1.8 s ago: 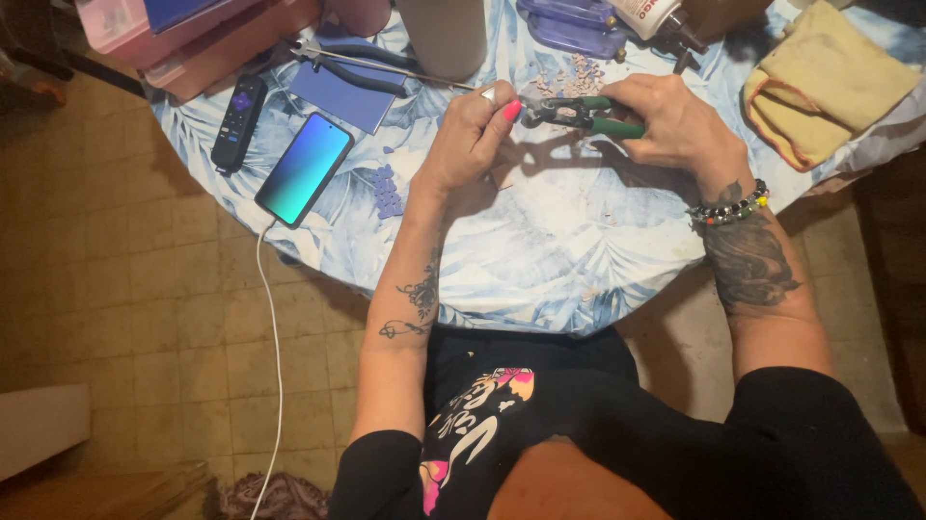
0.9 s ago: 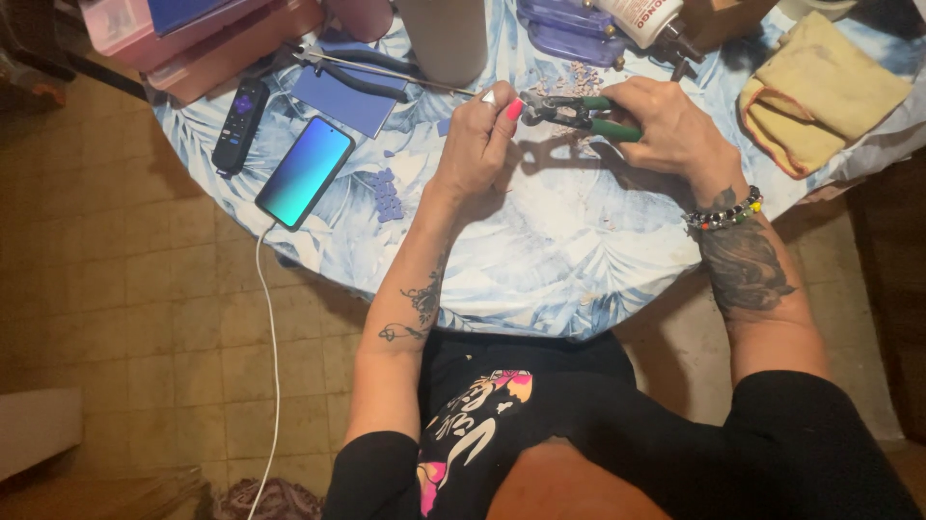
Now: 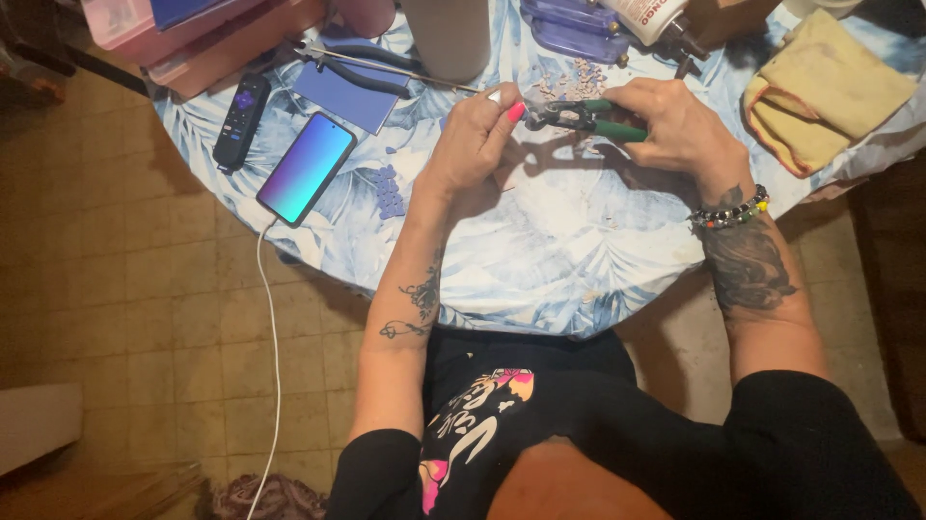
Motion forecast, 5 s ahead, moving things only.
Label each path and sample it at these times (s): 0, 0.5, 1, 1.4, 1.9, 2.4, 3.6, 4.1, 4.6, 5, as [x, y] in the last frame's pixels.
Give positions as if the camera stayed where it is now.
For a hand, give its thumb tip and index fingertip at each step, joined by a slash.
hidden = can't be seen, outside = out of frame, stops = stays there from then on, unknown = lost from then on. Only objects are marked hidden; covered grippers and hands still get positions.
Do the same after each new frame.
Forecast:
small blue tile piece: [527, 110] [523, 105] [526, 99] [524, 99] [521, 103] [525, 105] [523, 115] [526, 129] [526, 106] [524, 107]

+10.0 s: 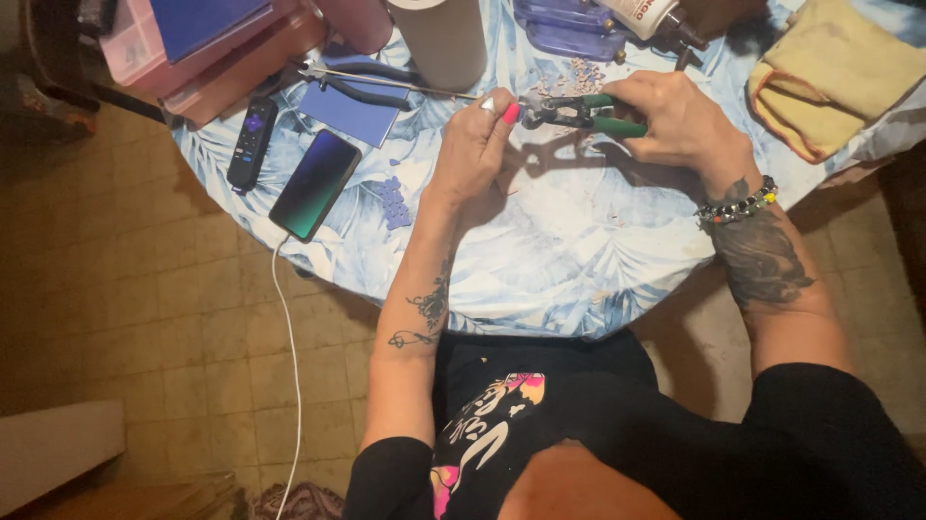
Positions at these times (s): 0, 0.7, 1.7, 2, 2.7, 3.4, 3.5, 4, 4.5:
left hand: [513, 111]/[505, 128] [515, 114]/[503, 136] [514, 113]/[503, 136] [515, 116]/[501, 136] [503, 101]/[491, 137] [496, 99]/[503, 121] stops
right hand: [621, 131]/[602, 99] [614, 133]/[602, 106] [619, 132]/[597, 102] [615, 131]/[601, 106] [609, 137]/[595, 105] [606, 135]/[595, 108] [607, 135]/[593, 108] [605, 131]/[594, 114] [608, 134]/[600, 119]

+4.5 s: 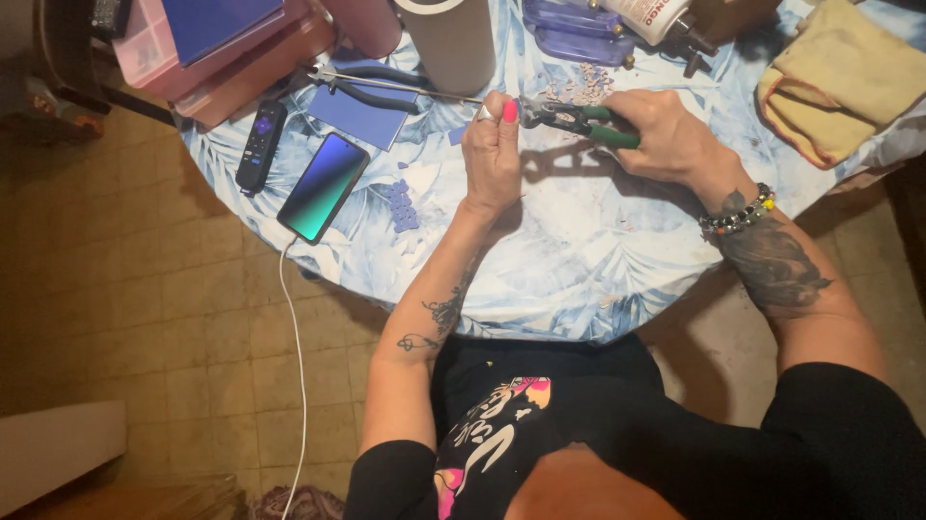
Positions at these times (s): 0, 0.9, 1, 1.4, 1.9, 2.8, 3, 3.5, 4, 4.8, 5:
green-handled nippers: [580, 121] [586, 121] [585, 122] [585, 122] [586, 116] [610, 97] [615, 98] [603, 111] [597, 107] [578, 122] [579, 121]
small blue tile piece: [518, 111] [526, 111] [526, 113] [526, 113] [521, 108] [570, 146] [573, 146] [566, 150] [555, 141] [514, 115] [515, 114]
left hand: [507, 107]/[513, 132] [518, 108]/[505, 141] [517, 108]/[507, 138] [517, 107]/[510, 134] [513, 106]/[491, 146] [564, 131]/[567, 157] [566, 139]/[564, 155] [561, 134]/[561, 154] [553, 131]/[552, 155] [502, 108]/[498, 133] [505, 107]/[498, 134]
right hand: [617, 140]/[609, 125] [622, 140]/[603, 105] [622, 140]/[605, 111] [623, 141]/[603, 110] [622, 129]/[619, 120] [570, 151]/[576, 120] [569, 152]/[578, 122] [560, 160]/[576, 120] [576, 146]/[584, 107] [607, 137]/[593, 110] [604, 139]/[595, 110]

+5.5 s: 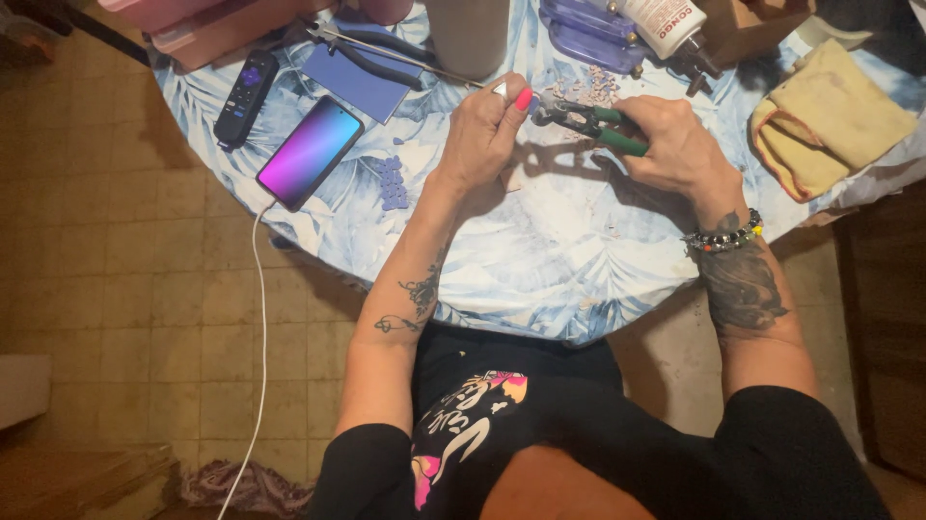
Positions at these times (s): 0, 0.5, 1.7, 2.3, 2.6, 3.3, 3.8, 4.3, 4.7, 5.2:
left hand: [524, 94]/[511, 121] [530, 96]/[520, 119] [531, 104]/[522, 123] [529, 103]/[516, 125] [534, 104]/[520, 125] [534, 103]/[523, 123] [537, 100]/[530, 122] [534, 104]/[524, 124] stops
right hand: [617, 139]/[618, 129] [619, 138]/[626, 134] [632, 148]/[618, 120] [623, 143]/[615, 121] [629, 148]/[616, 113] [631, 143]/[619, 120] [628, 142]/[621, 128] [632, 145]/[617, 116] stops

